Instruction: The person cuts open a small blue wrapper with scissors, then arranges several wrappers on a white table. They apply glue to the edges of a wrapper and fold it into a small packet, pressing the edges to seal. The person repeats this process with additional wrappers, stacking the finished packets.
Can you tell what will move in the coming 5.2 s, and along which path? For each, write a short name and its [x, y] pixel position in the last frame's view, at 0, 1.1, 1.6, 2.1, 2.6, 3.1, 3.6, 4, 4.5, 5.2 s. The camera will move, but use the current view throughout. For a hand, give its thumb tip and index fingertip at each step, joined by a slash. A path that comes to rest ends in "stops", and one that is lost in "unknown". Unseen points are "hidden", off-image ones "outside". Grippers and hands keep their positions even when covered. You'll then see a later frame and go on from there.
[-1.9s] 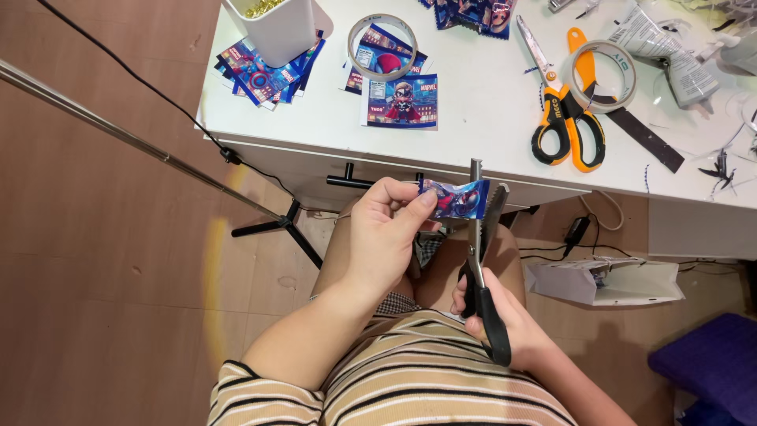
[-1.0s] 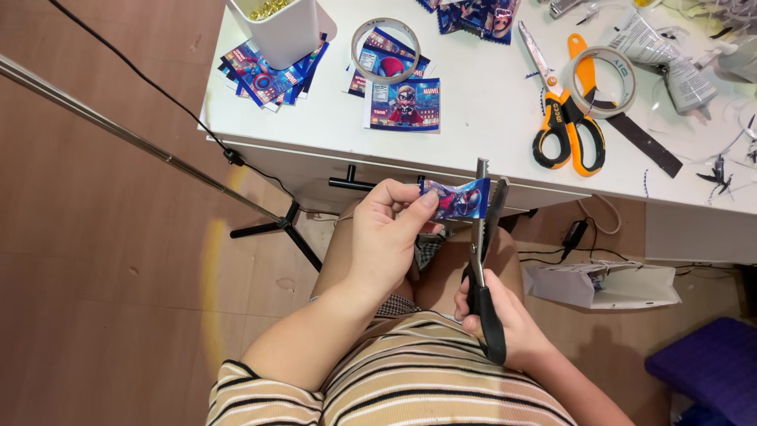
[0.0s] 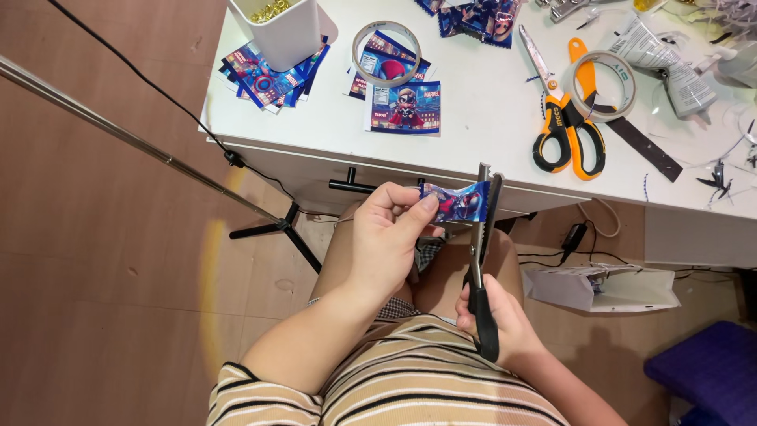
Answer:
black-handled pinking shears: [479, 269] [484, 259] [526, 240] [500, 253] [557, 237] [636, 134] [624, 88] [617, 74] [620, 84] [620, 84]
blue packet with silver-helmeted hero: [454, 202] [459, 201] [442, 158] outside outside [429, 6] stops
left hand: [431, 200]/[422, 202] [439, 198]/[430, 198] [422, 154]/[414, 153] outside outside [514, 64]/[516, 21] [497, 1]/[502, 2] outside outside outside
right hand: [462, 317]/[467, 304] [465, 305]/[470, 299] [512, 291]/[484, 274] [511, 308]/[469, 289] [536, 293]/[537, 263] [642, 200]/[675, 167] [637, 142]/[667, 107] [638, 134]/[660, 93] [557, 69]/[578, 28] outside

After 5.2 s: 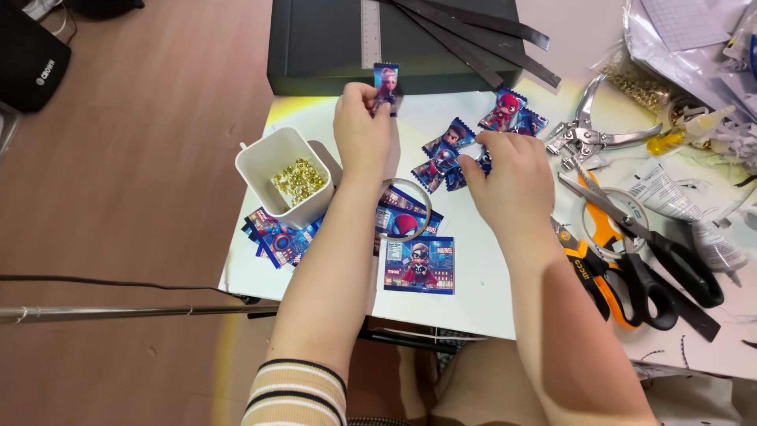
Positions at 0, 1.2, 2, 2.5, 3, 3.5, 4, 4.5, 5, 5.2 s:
blue packet with red-haired heroine: [386, 88] [379, 89] [375, 84] [374, 91] [377, 86] [378, 84] [374, 88] [375, 91] [365, 85] [365, 85]
blue packet with Black Panther: hidden [465, 125] [405, 85] stops
blue packet with dark-haired hero: [454, 136] [454, 136] [454, 136] [454, 136] [441, 109] [433, 84] stops
blue packet with Spider-Man: [504, 110] [504, 110] [504, 110] [504, 110] [504, 110] [504, 110] [504, 110] [505, 104] [500, 98] [484, 93]
left hand: [387, 107]/[374, 98] [409, 136]/[391, 120] [411, 137]/[392, 123] [418, 137]/[398, 128] [419, 142]/[399, 127] [429, 137]/[409, 109] [426, 139]/[408, 119] [424, 138]/[401, 128] [424, 139]/[398, 112] [424, 140]/[398, 112]
right hand: [468, 159]/[482, 141] [462, 147]/[468, 103] [410, 92]/[420, 57] [466, 118]/[473, 104] [449, 110]/[459, 102] [447, 75]/[451, 58] [507, 79]/[510, 67] [495, 104]/[529, 100] [516, 97]/[519, 94] [496, 86]/[495, 81]

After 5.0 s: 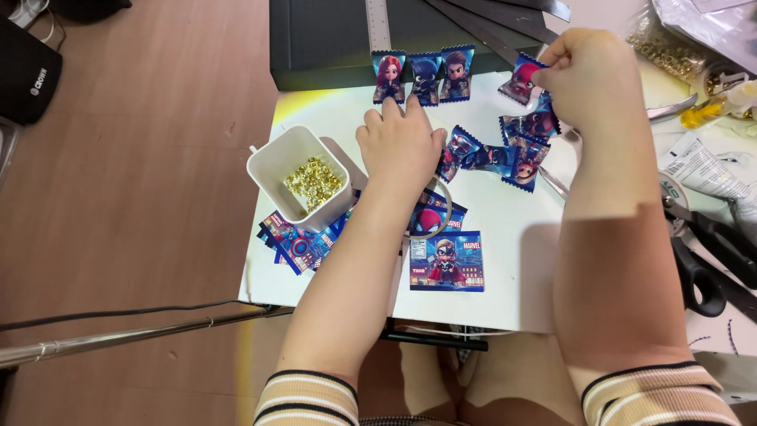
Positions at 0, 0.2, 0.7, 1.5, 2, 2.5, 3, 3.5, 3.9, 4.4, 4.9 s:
blue packet with silver-helmeted hero: [457, 151] [457, 151] [457, 151] [451, 155] [433, 102] [432, 107] [432, 107] [434, 111] [431, 102] [431, 91] [438, 88]
blue packet with Spider-Man: [523, 78] [507, 74] [440, 98] [402, 95] [402, 98] [405, 94] [402, 102] [401, 97] [400, 97] stops
blue packet with dark-red masked hero: [539, 121] [539, 121] [539, 121] [539, 121] [539, 121] [527, 116] [516, 113] [472, 96] [467, 87] [468, 90] [471, 84]
left hand: [442, 128]/[412, 101] [441, 129]/[412, 101] [441, 118]/[416, 80] [411, 120]/[367, 63] [406, 120]/[367, 63] [410, 123]/[385, 68] [493, 176]/[491, 156] [431, 142]/[438, 138] [440, 147]/[439, 128] [445, 151]/[436, 106] [448, 153]/[427, 114]
right hand: [540, 76]/[543, 72] [520, 65]/[518, 60] [450, 90]/[447, 83] [452, 153]/[474, 124] [438, 101]/[433, 75] [504, 108]/[514, 72] [525, 114]/[535, 94] [477, 91]/[468, 72] [465, 89]/[469, 55] [468, 96]/[469, 56] [461, 98]/[474, 43]

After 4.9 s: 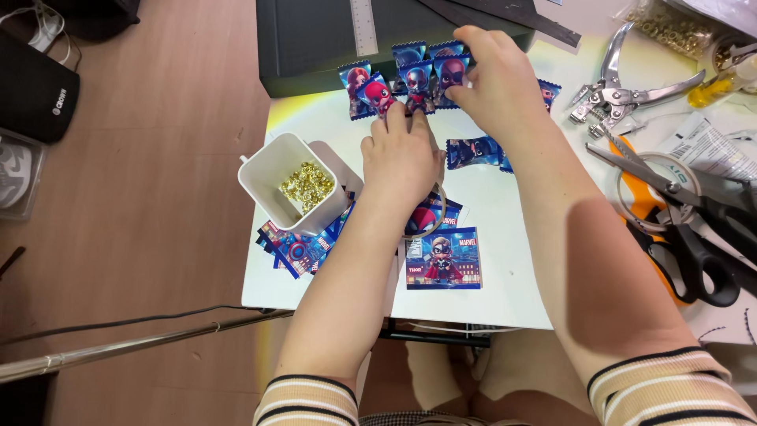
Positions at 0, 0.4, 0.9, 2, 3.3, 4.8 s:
blue packet with black-suited hero: [473, 151] [472, 152] [458, 103] [442, 112] stops
blue packet with blonde heroine: [515, 161] [515, 161] [515, 161] [520, 154] [416, 96] [412, 110]
blue packet with blue-suited hero: [548, 92] hidden hidden hidden [520, 99] [485, 96]
left hand: [440, 149]/[417, 111] [444, 151]/[416, 98] [437, 140]/[424, 133] [452, 159]/[449, 167] [418, 101]/[409, 85] [427, 130]/[371, 58]
right hand: [448, 93]/[457, 37] [477, 161]/[495, 138] [476, 103]/[456, 94] [520, 145]/[513, 106] [544, 91]/[526, 75] [491, 96]/[492, 88]

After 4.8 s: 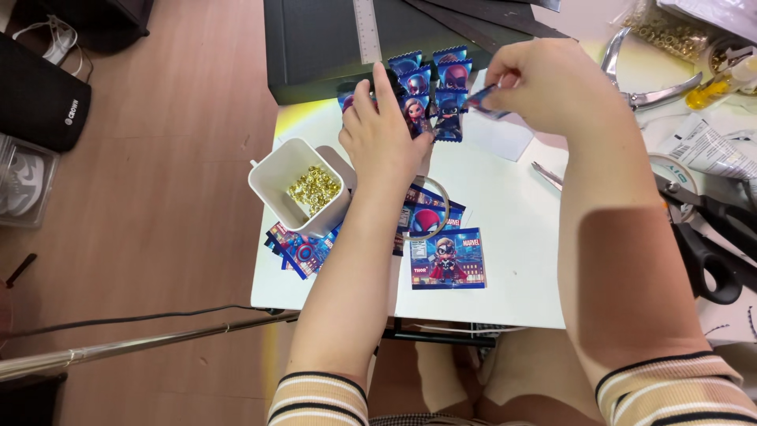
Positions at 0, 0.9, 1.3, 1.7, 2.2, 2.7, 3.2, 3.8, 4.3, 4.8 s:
blue packet with blonde heroine: [415, 115] hidden hidden hidden hidden hidden hidden hidden hidden [395, 131]
blue packet with blue-suited hero: [486, 101] [437, 77] [426, 87] [425, 106] [430, 141] [421, 121] [423, 120] [423, 136] stops
flat blue Thor wrapper: [447, 258] [447, 258] [447, 258] [447, 258] [447, 258] [447, 258] [447, 258] [447, 258] [443, 257] [485, 274]
left hand: [430, 134]/[375, 66] [404, 90]/[385, 84] [409, 94]/[406, 85] [411, 98]/[412, 84] [417, 104]/[418, 97] [437, 147]/[387, 66] [444, 135]/[389, 59] [426, 93]/[418, 69] [434, 132]/[435, 131] [499, 248]/[506, 232]
right hand: [491, 100]/[493, 93] [460, 69]/[470, 71] [450, 103]/[448, 109] [449, 125]/[469, 105] [450, 131]/[470, 116] [452, 124]/[470, 116] [480, 34]/[495, 55] [494, 156]/[498, 149] [439, 273]/[465, 215] [494, 231]/[505, 201]

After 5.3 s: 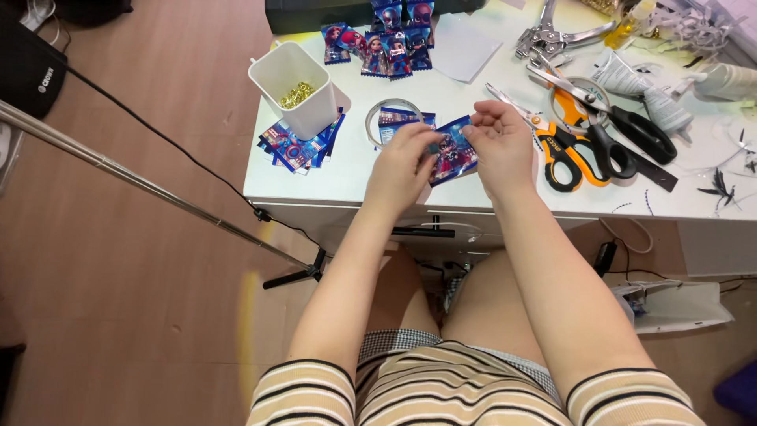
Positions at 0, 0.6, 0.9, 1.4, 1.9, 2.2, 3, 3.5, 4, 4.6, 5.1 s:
small yellow glue bottle: [627, 28] [627, 28] [627, 28] [627, 28] [626, 22] [580, 25] [456, 153] [458, 152] [459, 151] [457, 150] [454, 135]
small clear glue cap: hidden hidden hidden hidden hidden hidden hidden hidden [493, 142] [501, 140] [457, 164]
left hand: [433, 155]/[442, 137] [446, 169]/[453, 153] [446, 170]/[453, 154] [443, 167]/[457, 151] [454, 174]/[462, 159] [455, 165]/[460, 156] [457, 165]/[454, 149] [456, 162]/[458, 149] [453, 162]/[451, 148] [450, 160]/[448, 142] [444, 151]/[440, 140]
right hand: [465, 129]/[475, 107] [469, 193]/[463, 167] [467, 186]/[476, 157] [543, 143]/[543, 122] [643, 1]/outside [596, 3]/outside [482, 133]/[481, 143] [482, 138]/[479, 136] [489, 133]/[494, 129] [505, 143]/[507, 135] [463, 163]/[459, 158]

